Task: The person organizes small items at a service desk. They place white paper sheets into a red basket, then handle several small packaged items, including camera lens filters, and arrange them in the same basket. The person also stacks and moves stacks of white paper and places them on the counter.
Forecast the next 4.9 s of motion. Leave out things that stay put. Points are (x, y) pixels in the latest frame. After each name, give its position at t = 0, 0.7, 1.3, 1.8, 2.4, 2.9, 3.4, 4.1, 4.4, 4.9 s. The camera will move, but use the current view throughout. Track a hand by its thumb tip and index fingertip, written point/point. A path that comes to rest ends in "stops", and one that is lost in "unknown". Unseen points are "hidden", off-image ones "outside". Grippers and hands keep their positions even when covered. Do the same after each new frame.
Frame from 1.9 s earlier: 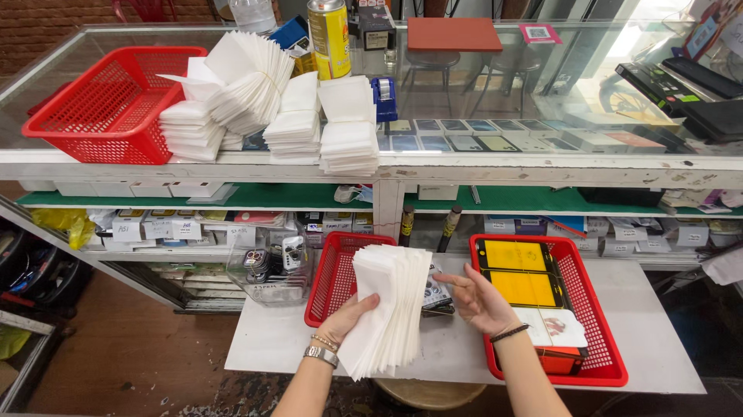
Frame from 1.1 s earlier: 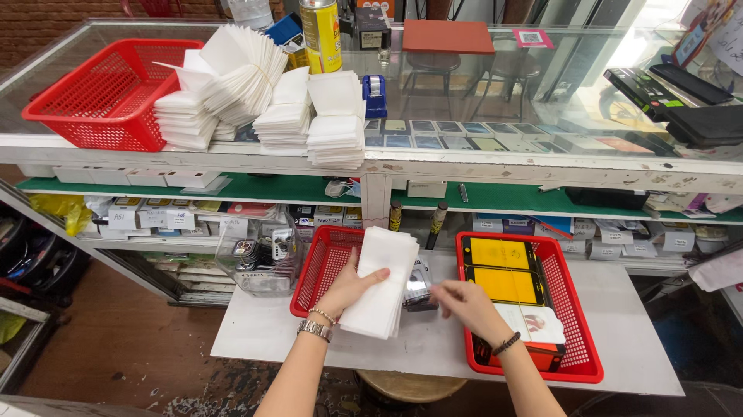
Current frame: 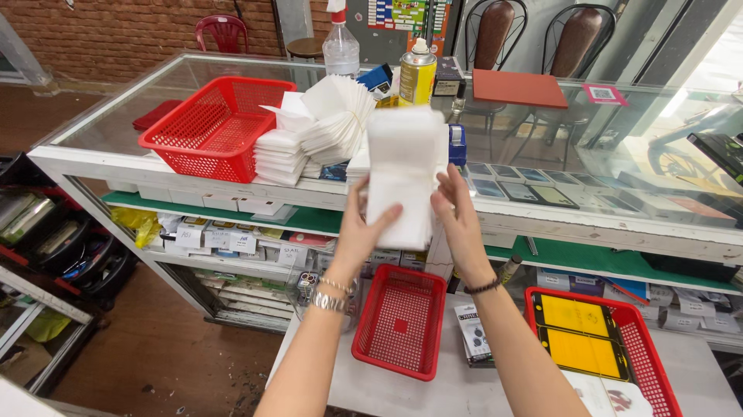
flat bundle of white paper sleeves: (403, 174) (387, 115) stops
fanned bundle of white paper sleeves: (359, 166) (443, 165) (302, 83) (294, 107) stops
stack of white lens protector packs: (347, 282) (347, 282) (347, 282) (347, 282) (347, 282) (347, 282) (347, 282) (351, 277) (370, 275) (390, 307)
left hand: (399, 211)/(371, 177) (385, 150)/(381, 130) (261, 122)/(261, 105) (306, 194)/(307, 183) (391, 324)/(388, 319) (351, 309)/(350, 304) (350, 261)/(335, 274) (362, 272)/(350, 268) (364, 271)/(363, 264) (327, 291)/(327, 263)
right hand: (434, 199)/(450, 170) (433, 213)/(453, 180) (295, 133)/(291, 94) (344, 195)/(344, 179) (422, 343)/(438, 324) (402, 335)/(424, 312) (407, 305)/(409, 293) (399, 303)/(396, 296) (381, 287)/(384, 267) (386, 303)/(402, 290)

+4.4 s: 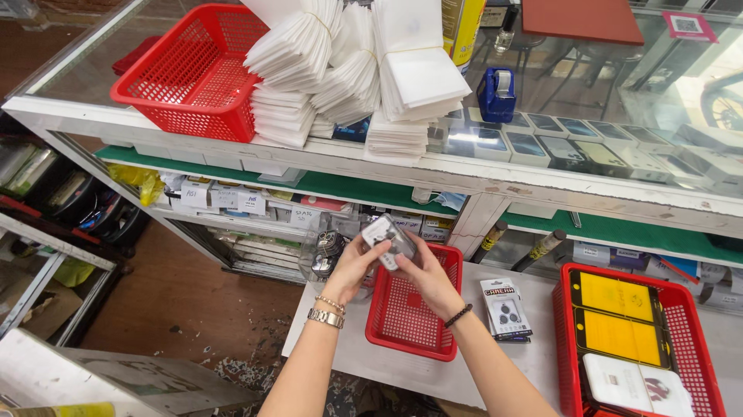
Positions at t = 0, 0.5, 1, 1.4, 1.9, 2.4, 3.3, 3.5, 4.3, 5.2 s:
stack of white lens protector packs: (388, 241) (407, 271) stops
bundle of gold lens protector cases: (329, 247) (336, 240) (343, 234) (400, 241) (428, 253) (413, 294) (419, 297) stops
bundle of silver lens protector cases: hidden hidden hidden (327, 265) (327, 265) (342, 248) (380, 239) (405, 249) (397, 322) (397, 322)
stack of white lens protector packs: hidden hidden hidden hidden (365, 261) (365, 261) (365, 261) (365, 261) (367, 255) (413, 265)
left hand: (381, 237)/(380, 227) (340, 253)/(340, 224) (350, 240)/(343, 212) (388, 267)/(377, 218) (417, 267)/(414, 233) (346, 239)/(335, 231) (379, 244)/(376, 221) (374, 224)/(373, 213) (379, 252)/(361, 241) (354, 287)/(367, 272)
right hand: (400, 255)/(402, 231) (403, 268)/(421, 253) (411, 250)/(404, 243) (415, 251)/(412, 224) (439, 255)/(432, 231) (410, 286)/(421, 270) (420, 256)/(426, 234) (411, 251)/(408, 234) (407, 254)/(409, 244) (421, 275)/(441, 252)

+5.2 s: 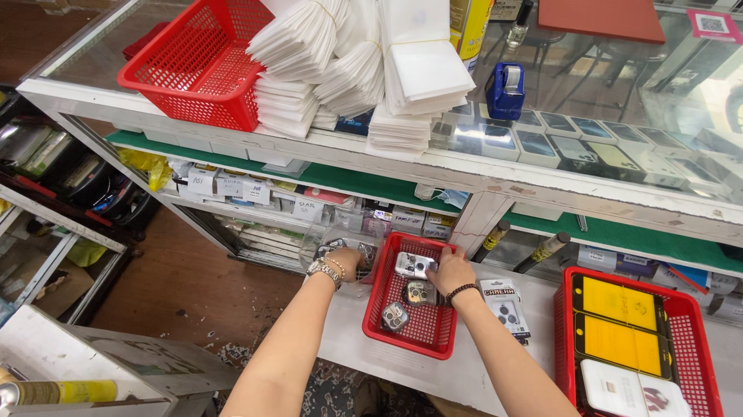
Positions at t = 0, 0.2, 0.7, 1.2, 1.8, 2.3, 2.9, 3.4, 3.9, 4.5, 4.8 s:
stack of white lens protector packs: hidden (364, 256) (374, 239) (411, 253) (412, 241) (418, 252) stops
bundle of dark lens protector cases: hidden hidden hidden hidden hidden hidden (359, 236) (400, 232) (421, 316) (426, 324) (426, 324)
flat clear lens protector packs: hidden hidden hidden hidden hidden (369, 264) (369, 264) (369, 264) (369, 264) (372, 265) (360, 232)
left hand: (356, 280)/(370, 266) (359, 279)/(361, 258) (361, 241)/(364, 226) (398, 250)/(404, 238) (396, 231)/(400, 212) (347, 256)/(350, 246) (368, 230)/(370, 226) (392, 233)/(395, 228) (376, 244)/(366, 247) (385, 258)/(376, 256) (356, 229)/(358, 227)
right hand: (423, 271)/(444, 249) (421, 253)/(438, 240) (404, 235)/(407, 222) (427, 235)/(415, 227) (436, 225)/(425, 219) (430, 245)/(453, 241) (419, 237)/(424, 221) (409, 244)/(411, 219) (426, 318)/(421, 300) (430, 312)/(429, 296) (431, 273)/(429, 259)

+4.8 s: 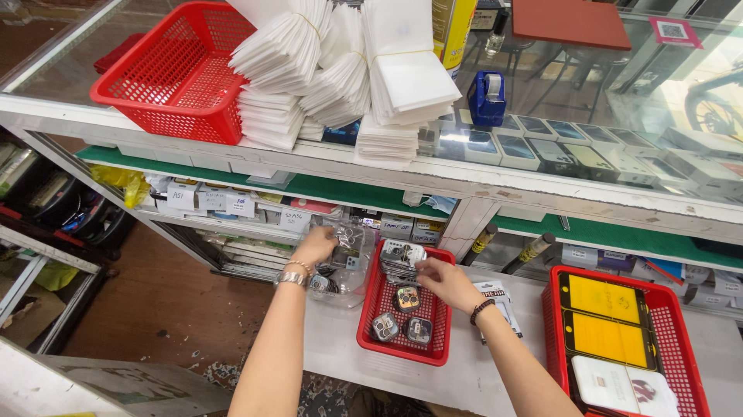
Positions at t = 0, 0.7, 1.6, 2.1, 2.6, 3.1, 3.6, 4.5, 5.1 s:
flat clear lens protector packs: (347, 241) (403, 255) (422, 255) (405, 288) (394, 306) stops
small bundle of clear lens protector cases: (323, 260) (323, 260) (323, 260) (329, 265) (333, 269) (337, 272) (373, 247) (417, 258) (416, 314)
left hand: (342, 238)/(344, 236) (390, 247)/(392, 228) (401, 257)/(397, 236) (344, 239)/(338, 230) (329, 255)/(334, 242) (342, 286)/(344, 258) (382, 270)/(375, 221) (385, 251)/(377, 229) (320, 282)/(324, 276)
right hand: (419, 278)/(416, 264) (413, 255)/(407, 241) (431, 254)/(434, 246) (405, 282)/(406, 262) (412, 280)/(419, 265) (428, 286)/(433, 277) (376, 258)/(382, 230) (425, 254)/(423, 241) (413, 305)/(412, 287)

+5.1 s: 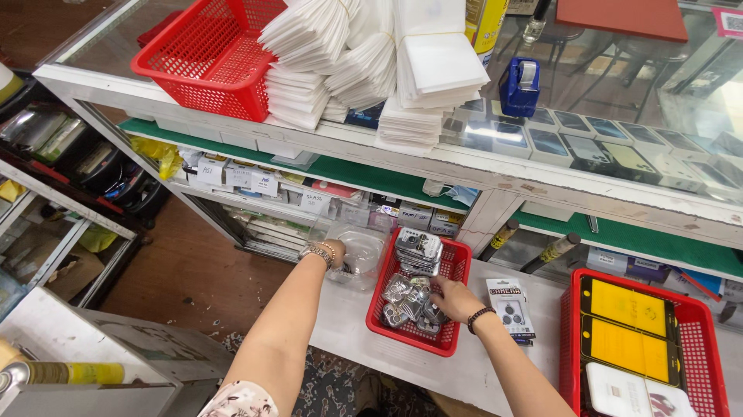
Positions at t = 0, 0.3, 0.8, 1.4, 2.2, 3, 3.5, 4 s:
bundle of black lens protector cases: (345, 266) (354, 272) (395, 228) (423, 237) (433, 260) (436, 255) (431, 246) (431, 245)
left hand: (338, 266)/(343, 260) (344, 279)/(346, 268) (387, 235)/(386, 224) (421, 253)/(410, 233) (427, 272)/(421, 254) (427, 272)/(423, 243) (413, 253)/(418, 239) (416, 256)/(415, 239)
right hand: (428, 297)/(429, 279) (435, 297)/(437, 281) (405, 242)/(408, 234) (431, 252)/(435, 255) (455, 297)/(461, 294) (445, 273)/(438, 240) (456, 272)/(449, 233) (449, 264)/(451, 232)

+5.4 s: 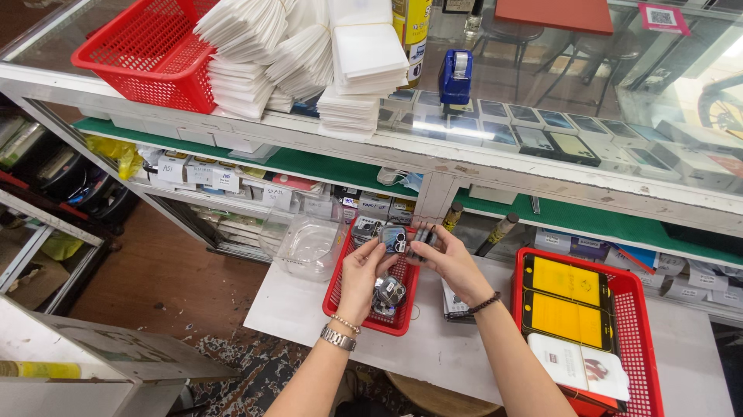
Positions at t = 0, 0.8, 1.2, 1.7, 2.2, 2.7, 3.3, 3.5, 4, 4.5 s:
flat clear lens protector packs: (368, 282) (368, 282) (368, 282) (381, 285) (369, 284) (369, 298) (367, 276) (364, 268) (377, 255) (396, 262)
small bundle of clear lens protector cases: (391, 291) (391, 291) (402, 298) (400, 299) (397, 290) (405, 281) (406, 282) hidden hidden hidden
bundle of black lens protector cases: (405, 240) (434, 291) (436, 297) (429, 288) (428, 295) stops
stack of white camera film boxes: (456, 301) (456, 301) (483, 292) stops
left hand: (383, 245)/(389, 235) (394, 281)/(397, 267) (400, 298)/(405, 278) (383, 274)/(385, 262) (363, 279)/(361, 256) (359, 287)/(366, 270) (365, 288)/(359, 274) (374, 275)/(368, 261) (381, 268)/(393, 254) (390, 262)/(406, 248)
right hand: (415, 244)/(413, 228) (428, 291)/(433, 286) (430, 309)/(447, 288) (431, 299)/(442, 271) (395, 307)/(400, 274) (401, 296)/(409, 266) (402, 299)/(409, 267) (390, 290)/(397, 265) (391, 258)/(394, 250) (405, 257)/(410, 260)

